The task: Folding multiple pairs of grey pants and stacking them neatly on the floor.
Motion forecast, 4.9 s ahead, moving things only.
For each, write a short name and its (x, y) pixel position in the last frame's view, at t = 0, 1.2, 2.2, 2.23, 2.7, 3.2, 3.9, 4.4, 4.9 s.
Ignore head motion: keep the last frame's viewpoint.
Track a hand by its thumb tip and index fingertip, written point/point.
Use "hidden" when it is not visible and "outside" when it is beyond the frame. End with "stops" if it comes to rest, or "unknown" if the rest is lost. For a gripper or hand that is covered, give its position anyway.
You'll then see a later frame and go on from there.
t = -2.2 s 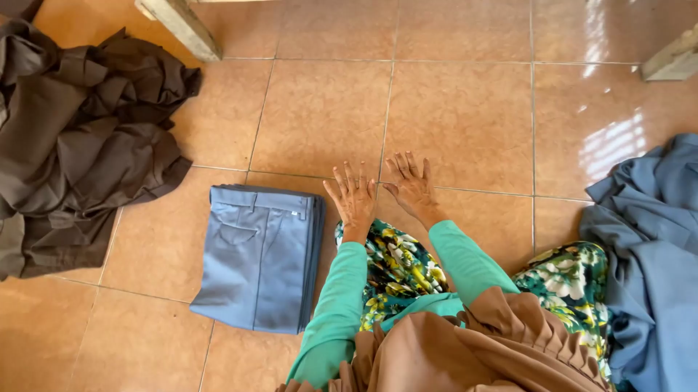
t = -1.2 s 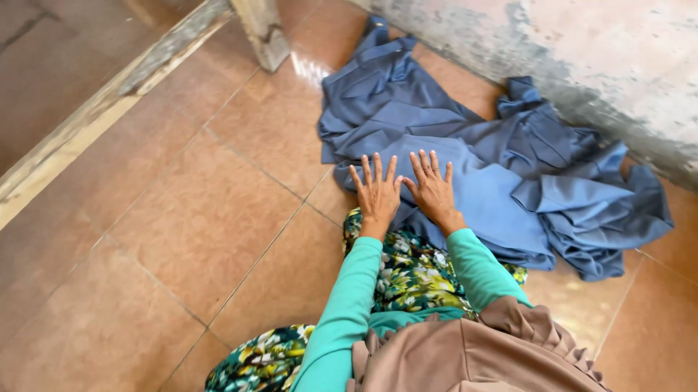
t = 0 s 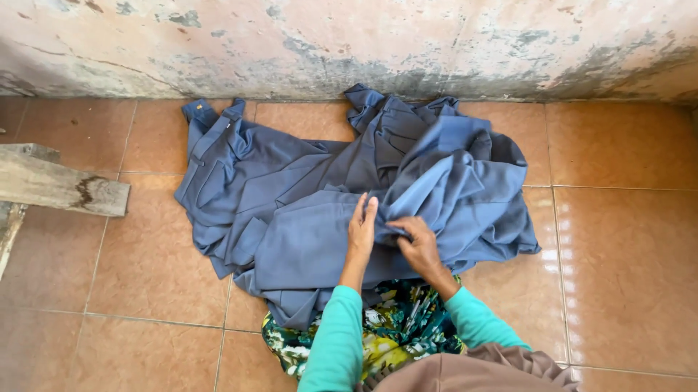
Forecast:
grey-blue pants: (458, 191) (432, 216) (328, 281) (325, 282) (323, 279) (264, 282) (299, 269) (277, 254) (253, 296)
left hand: (374, 201)/(367, 195) (365, 229)/(366, 216) (202, 297)/(201, 290) (197, 305)/(195, 298) (236, 304)/(257, 287) (137, 272)/(152, 252) (193, 292)/(216, 286) (115, 331)/(149, 299) outside
right hand: (399, 239)/(387, 224) (435, 156)/(438, 125) (248, 243)/(221, 250) (249, 248)/(223, 255) (269, 255)/(251, 245) (197, 204)/(170, 196) (310, 339)/(296, 341) (278, 278)/(273, 266) (326, 246)/(331, 250)

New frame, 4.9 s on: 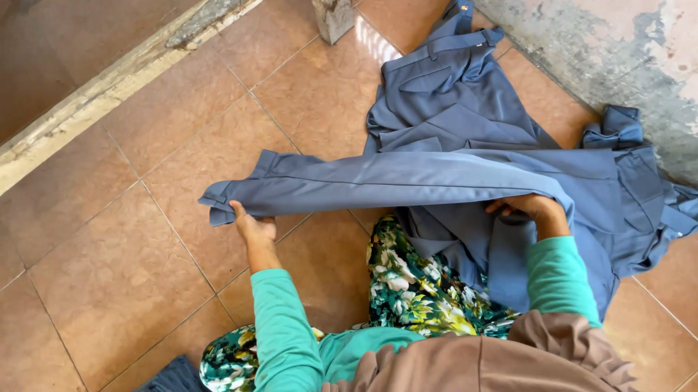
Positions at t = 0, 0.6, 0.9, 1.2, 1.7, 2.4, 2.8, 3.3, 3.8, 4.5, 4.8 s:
grey-blue pants: (404, 182) (378, 168) (377, 166) (369, 180) (331, 189) (324, 187) (322, 213) (325, 212) (321, 211) (235, 285) (234, 292)
left hand: (227, 198)/(246, 195) (247, 227)/(275, 239) (241, 221)/(259, 222) (225, 223)/(244, 230) (225, 261)/(193, 270) (263, 233)/(266, 242) (257, 255)/(262, 265) (299, 251)/(299, 265) (270, 250)/(271, 258) (150, 347)/(154, 358) (191, 335)/(209, 335)
right hand: (493, 198)/(488, 205) (432, 186)/(430, 166) (450, 167)/(452, 162) (453, 158)/(446, 143) (348, 201)/(350, 201) (364, 151)/(366, 150) (392, 212)/(390, 212) (352, 247)/(335, 231) (304, 241)/(289, 232) (319, 237)/(307, 237) (332, 282)/(322, 285)

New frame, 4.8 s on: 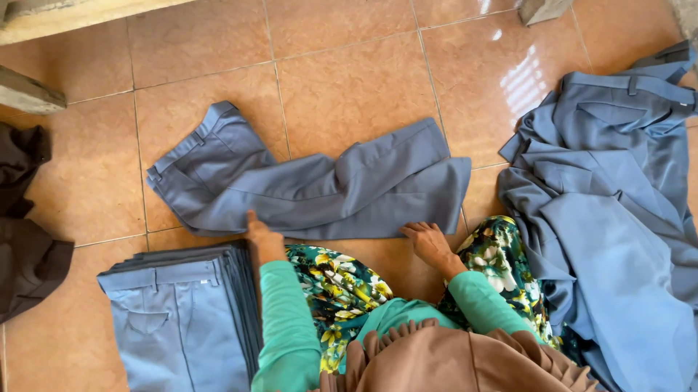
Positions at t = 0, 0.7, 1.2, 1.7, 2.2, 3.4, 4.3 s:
left hand: (248, 210)/(256, 219) (312, 205)/(312, 223) (313, 200)/(322, 217) (319, 211)/(325, 216) (330, 208)/(332, 215) (319, 211)/(337, 226) (317, 218)/(339, 220)
right hand: (413, 233)/(400, 231) (395, 152)/(406, 159) (442, 221)/(447, 226) (474, 193)/(499, 176) (456, 193)/(471, 189) (482, 200)/(492, 198) (370, 203)/(373, 176)

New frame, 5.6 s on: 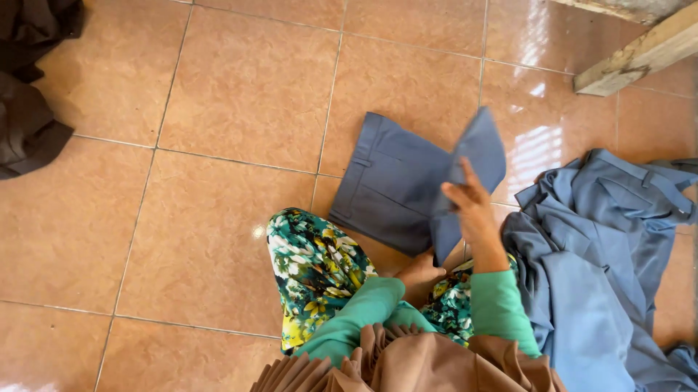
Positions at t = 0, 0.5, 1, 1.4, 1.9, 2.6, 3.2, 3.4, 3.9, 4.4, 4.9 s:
grey-blue pants: (420, 187) (412, 192) (414, 190) (404, 196) (338, 183) (397, 180) (396, 200) (345, 181) (173, 247) (202, 260) (199, 253)
left hand: (449, 271)/(440, 246) (376, 208)/(374, 199) (356, 209)/(338, 196) (374, 219)/(347, 213) (371, 186)/(352, 172) (388, 224)/(368, 228) (365, 230)/(362, 219) (289, 219)/(291, 209) (168, 323)/(151, 322) (211, 324)/(187, 336) (182, 342)/(176, 349)
right hand: (446, 187)/(463, 162) (433, 237)/(441, 219) (411, 246)/(428, 222) (406, 260)/(424, 219) (384, 248)/(391, 225) (408, 244)/(409, 235) (454, 189)/(457, 194) (397, 148)/(394, 145) (210, 201)/(219, 182) (240, 232)/(249, 208) (256, 217)/(258, 198)

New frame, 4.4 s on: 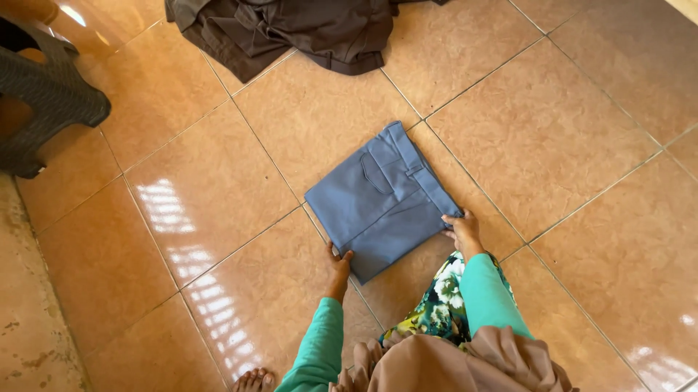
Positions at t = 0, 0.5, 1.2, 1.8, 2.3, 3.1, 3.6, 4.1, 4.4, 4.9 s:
grey-blue pants: (380, 201) (493, 227) stops
left hand: (351, 249)/(330, 239) (335, 242)/(324, 241) (427, 205)/(421, 181) (590, 271)/(609, 247) outside outside outside outside outside outside
right hand: (442, 216)/(459, 205) (454, 214)/(467, 202) (457, 215)/(467, 192) (613, 300)/(645, 291) outside outside outside outside outside outside

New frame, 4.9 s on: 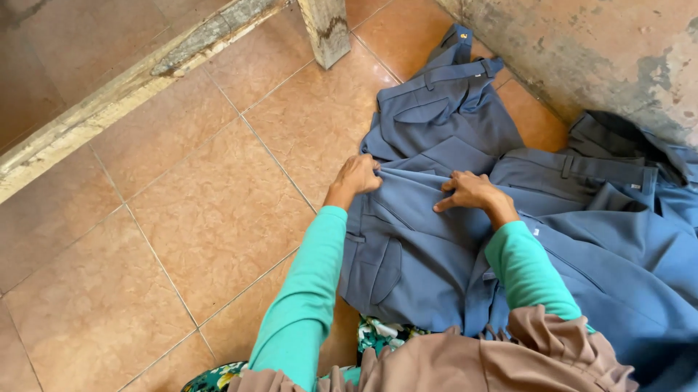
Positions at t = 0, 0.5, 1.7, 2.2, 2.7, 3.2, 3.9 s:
grey-blue pants: (420, 240) (412, 202) (221, 221) (223, 266) (221, 273) (151, 299) (203, 297)
left hand: (375, 179)/(376, 177) (343, 134)/(341, 132) (147, 287)/(153, 287) (185, 353)/(189, 378) (185, 306)/(207, 307) (103, 329)/(128, 307) (117, 360)/(129, 379)
right hand: (437, 211)/(445, 199) (506, 177)/(512, 178) (254, 210)/(259, 208) (244, 287)/(251, 290) (271, 286)/(274, 286) (289, 210)/(280, 206) (331, 286)/(326, 281)

